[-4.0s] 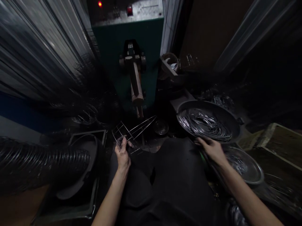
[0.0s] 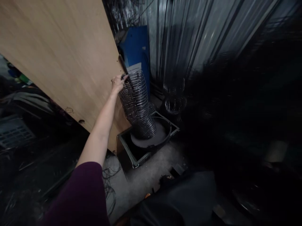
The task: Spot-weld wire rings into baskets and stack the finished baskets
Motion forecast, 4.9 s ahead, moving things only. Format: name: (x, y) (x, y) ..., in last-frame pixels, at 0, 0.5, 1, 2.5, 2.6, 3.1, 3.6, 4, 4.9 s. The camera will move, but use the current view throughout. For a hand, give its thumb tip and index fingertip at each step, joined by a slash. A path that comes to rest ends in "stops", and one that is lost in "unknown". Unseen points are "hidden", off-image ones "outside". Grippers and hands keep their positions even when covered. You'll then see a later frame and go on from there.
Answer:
round wire basket: hidden hidden (246, 216) outside outside outside (295, 200) (300, 196) (284, 188)

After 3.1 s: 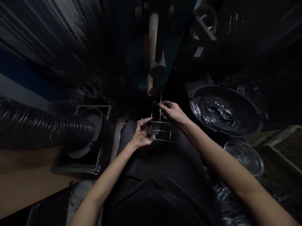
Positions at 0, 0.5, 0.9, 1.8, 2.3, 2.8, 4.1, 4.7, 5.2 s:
round wire basket: (161, 131) (155, 112) (156, 107) (152, 108) (150, 109) (150, 109) (152, 109) (150, 109) (150, 112)
curved wire handle: (160, 105) (156, 96) (158, 95) hidden hidden hidden hidden hidden hidden
curved wire handle: hidden hidden hidden hidden hidden (237, 102) (160, 96) (159, 95) (157, 90)
left hand: (154, 135)/(150, 119) (151, 112)/(143, 95) (150, 109)/(143, 91) unknown
right hand: (156, 104)/(159, 106) (152, 82)/(157, 85) (151, 83)/(156, 85) (173, 80)/(169, 82) (224, 114)/(218, 114) (245, 96)/(241, 97) (159, 80)/(160, 84) (152, 78)/(156, 82) (155, 77)/(158, 79)

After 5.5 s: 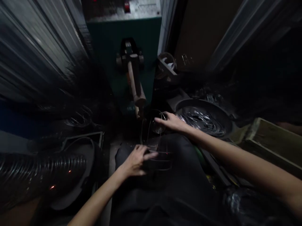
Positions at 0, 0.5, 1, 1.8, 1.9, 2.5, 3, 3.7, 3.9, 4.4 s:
round wire basket: (156, 154) (157, 165) (155, 157) (156, 157) (153, 156) (146, 138) (145, 127) stops
left hand: (150, 170)/(155, 152) (150, 148)/(151, 139) (158, 134)/(160, 136) (147, 170)/(148, 155) (150, 163)/(148, 147) (144, 139)/(136, 132) (143, 130)/(136, 122) (142, 127)/(135, 118) (140, 128)/(132, 118) (137, 130)/(126, 117)
right hand: (156, 120)/(159, 118) (160, 128)/(154, 124) (160, 139)/(156, 135) (153, 139)/(154, 140) (147, 141)/(151, 141) (141, 114)/(146, 116) (139, 106)/(145, 108) (141, 104)/(146, 107) (146, 103)/(148, 105) (140, 104)/(145, 106)

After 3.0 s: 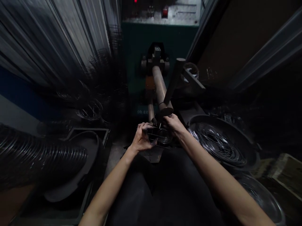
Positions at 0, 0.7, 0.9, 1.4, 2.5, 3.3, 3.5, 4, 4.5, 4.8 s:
round wire basket: (158, 135) (157, 134) (157, 134) (156, 135) (162, 159) outside outside (169, 220) (165, 220) outside
left hand: (157, 139)/(152, 129) (156, 135)/(152, 124) (153, 136)/(148, 123) (150, 137)/(141, 121) (150, 164)/(152, 146) (164, 170)/(158, 173) (162, 164)/(158, 169) (161, 151)/(158, 159) outside outside
right hand: (159, 112)/(163, 115) (160, 110)/(163, 114) (165, 110)/(166, 113) (159, 110)/(164, 114) (172, 130)/(172, 135) (203, 186)/(192, 184) (195, 182)/(191, 184) (177, 159)/(179, 165) (174, 159)/(174, 161) (151, 171)/(156, 175)

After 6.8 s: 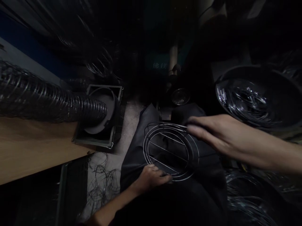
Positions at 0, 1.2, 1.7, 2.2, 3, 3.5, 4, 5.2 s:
round wire basket: (170, 151) (174, 149) (174, 149) (174, 141) (173, 138) (167, 134) (179, 128) (174, 92)
left hand: (169, 179)/(169, 176) (175, 94)/(178, 91) (167, 86)/(172, 82) (173, 71)/(172, 74) (173, 70)/(170, 76) (169, 69)/(168, 74) (136, 89)/(141, 89) (153, 87)/(155, 91)
right hand: (186, 129)/(181, 127) (205, 102)/(198, 92) (198, 90)/(186, 78) (197, 78)/(186, 68) (198, 73)/(195, 78) (201, 74)/(194, 82) (218, 84)/(209, 88) (255, 141)/(252, 143)

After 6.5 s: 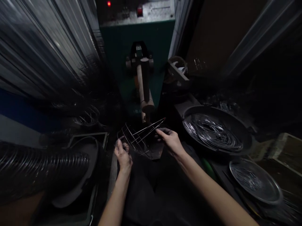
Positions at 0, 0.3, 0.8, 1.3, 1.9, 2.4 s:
round wire basket: (137, 137) (133, 138) (133, 138) (132, 138) (131, 138) (138, 148)
small metal wire piece: (155, 129) (150, 127) (148, 127) (149, 127) hidden hidden
left hand: (119, 139)/(123, 138) (117, 139)/(122, 141) (117, 138)/(122, 138) (118, 136)/(123, 136) (115, 132)/(120, 131) (139, 162)/(139, 164)
right hand: (156, 130)/(156, 131) (151, 129)/(152, 130) (149, 128)/(151, 129) (148, 127)/(151, 127) (154, 132)/(156, 132) (146, 138)/(145, 141)

